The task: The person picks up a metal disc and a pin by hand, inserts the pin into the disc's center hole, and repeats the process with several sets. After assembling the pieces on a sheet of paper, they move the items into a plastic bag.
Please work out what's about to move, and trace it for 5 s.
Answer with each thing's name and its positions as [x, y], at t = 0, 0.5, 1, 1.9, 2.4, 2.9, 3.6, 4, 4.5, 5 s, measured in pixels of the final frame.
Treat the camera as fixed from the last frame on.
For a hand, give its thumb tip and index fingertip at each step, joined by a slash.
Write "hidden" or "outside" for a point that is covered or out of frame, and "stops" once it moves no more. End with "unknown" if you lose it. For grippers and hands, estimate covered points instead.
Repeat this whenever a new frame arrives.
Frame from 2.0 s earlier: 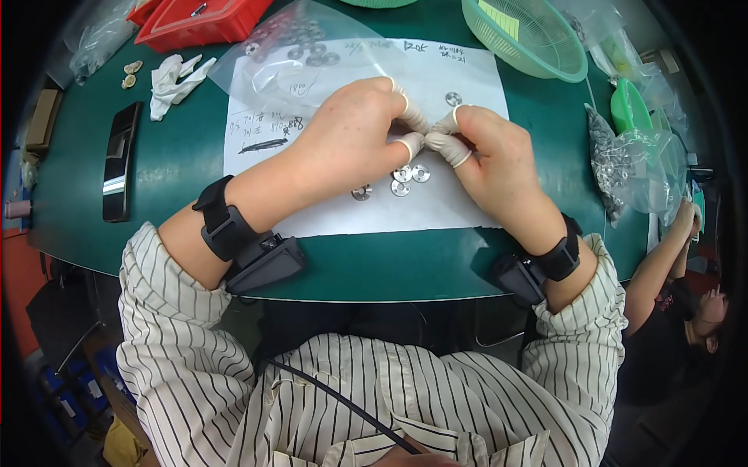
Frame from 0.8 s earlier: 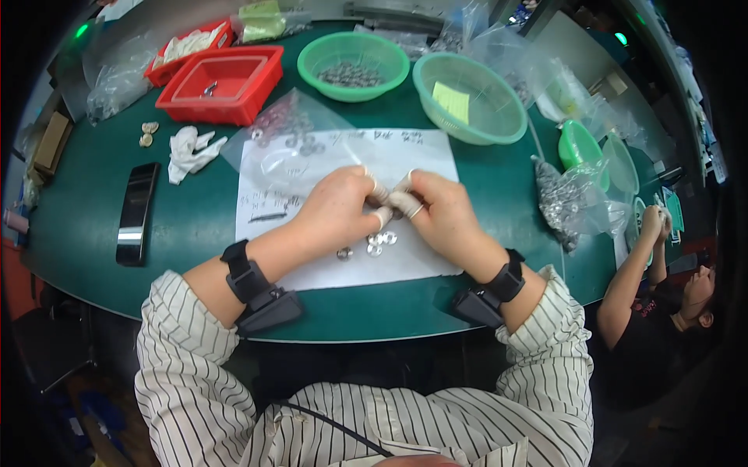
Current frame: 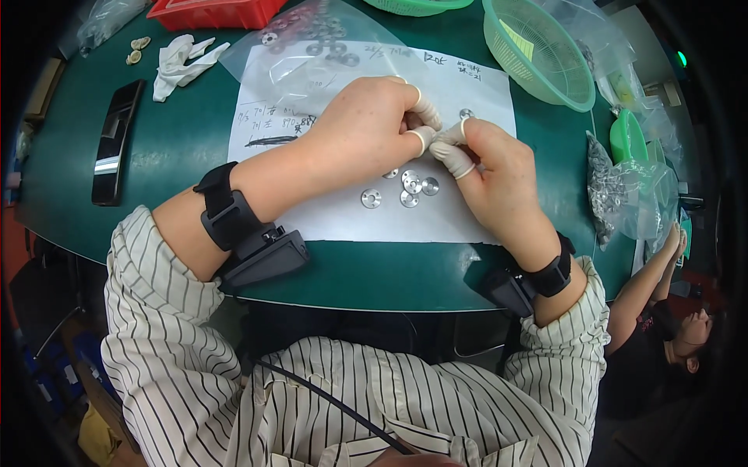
metal pin: hidden [489, 115] [479, 118] [442, 148] hidden hidden hidden hidden [466, 120] [449, 137]
metal disc: [429, 186] [429, 186] [429, 186] hidden hidden hidden hidden hidden [473, 125] [470, 124]
left hand: [417, 134]/[427, 124] [421, 147]/[423, 134] [441, 129]/[435, 111] [420, 154]/[424, 139] unknown
right hand: [439, 144]/[449, 140] [489, 109]/[488, 113] [492, 102]/[485, 108] [449, 134]/[456, 132] [443, 137]/[454, 132] [440, 144]/[451, 142] [448, 133]/[452, 133] [428, 143]/[437, 136] [472, 109]/[473, 115] [454, 124]/[456, 122]

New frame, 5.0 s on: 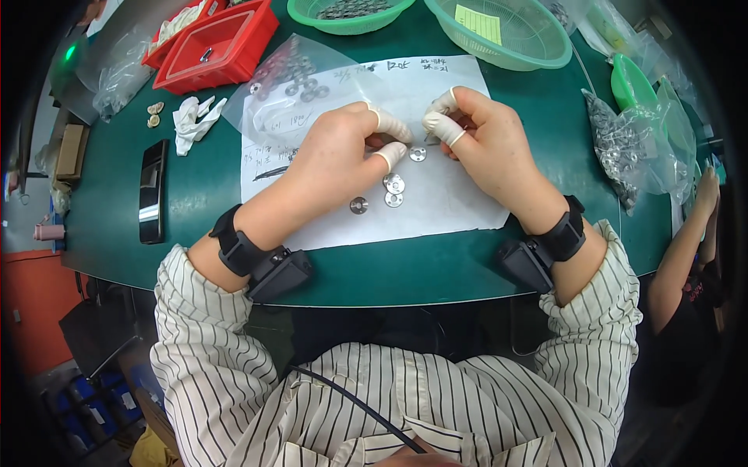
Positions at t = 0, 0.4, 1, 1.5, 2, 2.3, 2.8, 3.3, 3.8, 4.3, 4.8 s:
metal pin: [428, 135] [422, 147] [424, 149] [425, 146] [426, 144] [427, 142] [430, 137] [434, 132] [422, 151] hidden hidden
metal disc: [395, 183] [395, 183] [395, 183] [395, 183] [395, 183] [395, 183] [395, 183] [412, 158] hidden hidden hidden
left hand: [397, 155]/[400, 142] [402, 157]/[410, 146] [403, 158]/[409, 144] [398, 154]/[409, 144] [401, 146]/[409, 134] [394, 139]/[405, 127] [398, 161]/[403, 147] [402, 160]/[402, 146] [404, 160]/[404, 147] [393, 155]/[403, 144] [396, 160]/[403, 148]
right hand: [429, 122]/[432, 119] [426, 134]/[433, 128] [426, 142]/[436, 137] [421, 155]/[431, 143] [430, 128]/[434, 127] [418, 141]/[425, 134] [428, 130]/[434, 127] [436, 120]/[440, 119] [425, 134]/[432, 133] [420, 138]/[430, 131] [425, 146]/[431, 143]

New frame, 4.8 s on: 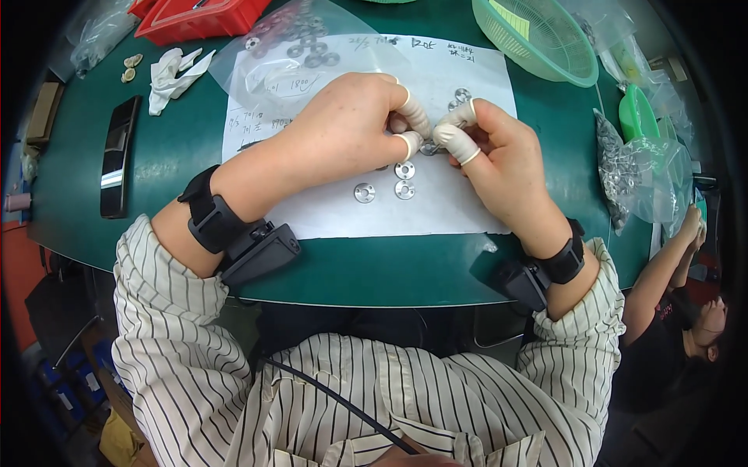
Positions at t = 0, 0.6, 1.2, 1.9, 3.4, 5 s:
metal pin: hidden hidden hidden [443, 120] hidden [469, 99]
left hand: [405, 143]/[412, 131] [403, 135]/[411, 126] [402, 118]/[413, 107] [408, 145]/[407, 129] [409, 143]/[405, 126] [422, 142]/[413, 126]
right hand: [439, 133]/[444, 131] [436, 136]/[448, 134] [424, 130]/[434, 124] [450, 111]/[454, 108] [432, 124]/[443, 119] [484, 82]/[485, 85]

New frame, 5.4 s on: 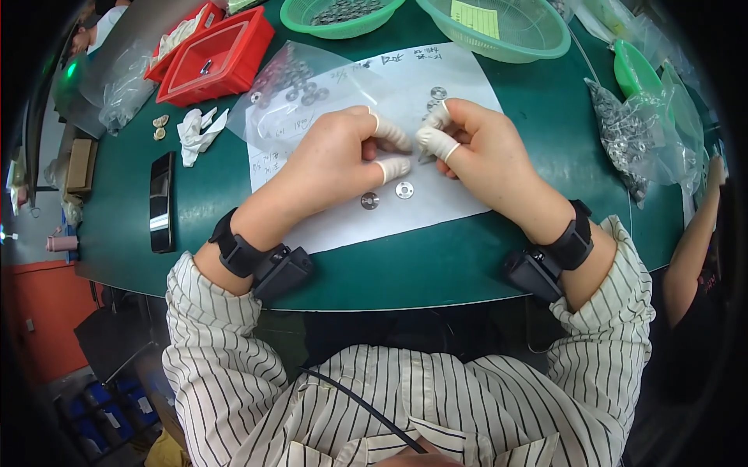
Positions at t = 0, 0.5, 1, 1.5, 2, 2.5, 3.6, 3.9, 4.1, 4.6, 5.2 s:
metal pin: [422, 153] [431, 140] [440, 128] [432, 146] [423, 166] hidden [420, 150] hidden hidden hidden [423, 133]
left hand: [405, 164]/[405, 147] [396, 169]/[395, 154] [390, 177]/[384, 167] [405, 166]/[401, 155] [400, 168]/[404, 154] [395, 164]/[401, 153] [394, 147]/[401, 136] [388, 144]/[399, 134] [387, 143]/[401, 131] [390, 142]/[401, 128] [403, 170]/[400, 157]
right hand: [423, 131]/[428, 132] [421, 124]/[425, 131] [446, 103]/[450, 112] [437, 130]/[440, 130] [422, 154]/[430, 149] [420, 151]/[430, 146] [419, 142]/[428, 140] [416, 147]/[423, 143] [418, 151]/[424, 147] [410, 158]/[415, 147] [428, 118]/[433, 114]

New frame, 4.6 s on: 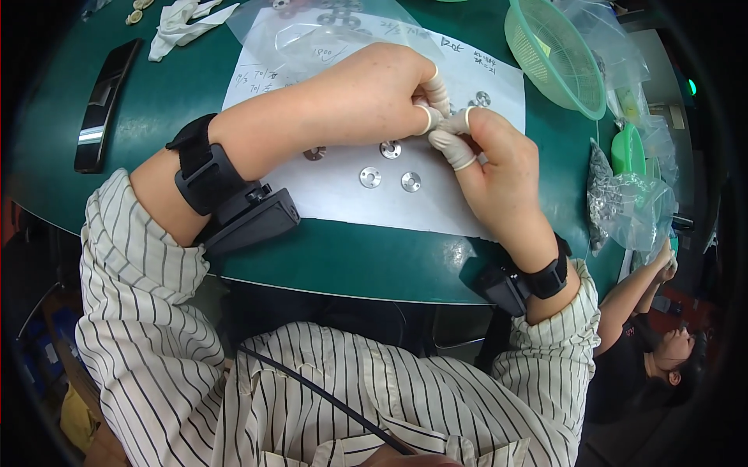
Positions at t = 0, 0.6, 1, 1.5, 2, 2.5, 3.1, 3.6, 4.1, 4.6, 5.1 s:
metal pin: hidden [461, 121] [452, 137] hidden hidden hidden hidden hidden [487, 104] [474, 88] [482, 83]
metal disc: [449, 109] [449, 109] [449, 109] [449, 109] [449, 109] [449, 109] [449, 109] [449, 109] [449, 109] [428, 100] hidden
left hand: [418, 114]/[430, 104] [424, 148]/[423, 133] [417, 142]/[421, 129] [419, 138]/[423, 127] [419, 139]/[421, 128] [417, 132]/[418, 121] [415, 129]/[422, 120] [412, 118]/[422, 113] [424, 142]/[425, 124] [417, 107]/[412, 90] [436, 118]/[428, 98]
right hand: [435, 138]/[446, 130] [474, 110]/[477, 108] [458, 124]/[462, 122] [446, 140]/[457, 134] [455, 125]/[460, 126] [444, 129]/[454, 123] [446, 133]/[453, 131] [436, 134]/[448, 126] [501, 86]/[497, 94] [491, 72]/[482, 79] [501, 68]/[489, 76]

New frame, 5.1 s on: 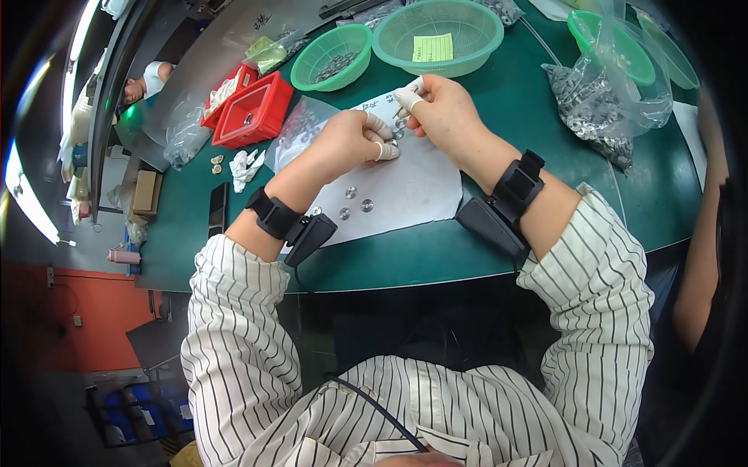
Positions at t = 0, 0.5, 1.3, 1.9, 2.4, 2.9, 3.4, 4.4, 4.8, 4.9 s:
metal pin: [399, 112] [400, 109] [402, 104] [402, 119] [408, 106] [418, 95] [417, 99] [400, 126] [397, 153] [398, 158]
metal disc: [367, 205] [367, 205] [367, 205] [367, 205] [367, 205] [367, 205] [367, 205] [367, 205] [385, 160] [384, 163]
left hand: [394, 155]/[385, 145] [341, 144]/[336, 137] [398, 139]/[390, 134] [385, 125]/[378, 118] [355, 142]/[360, 133] [413, 147]/[412, 142] [305, 159]/[307, 147] [349, 197]/[350, 191] [383, 165]/[387, 160] [381, 167]/[384, 161]

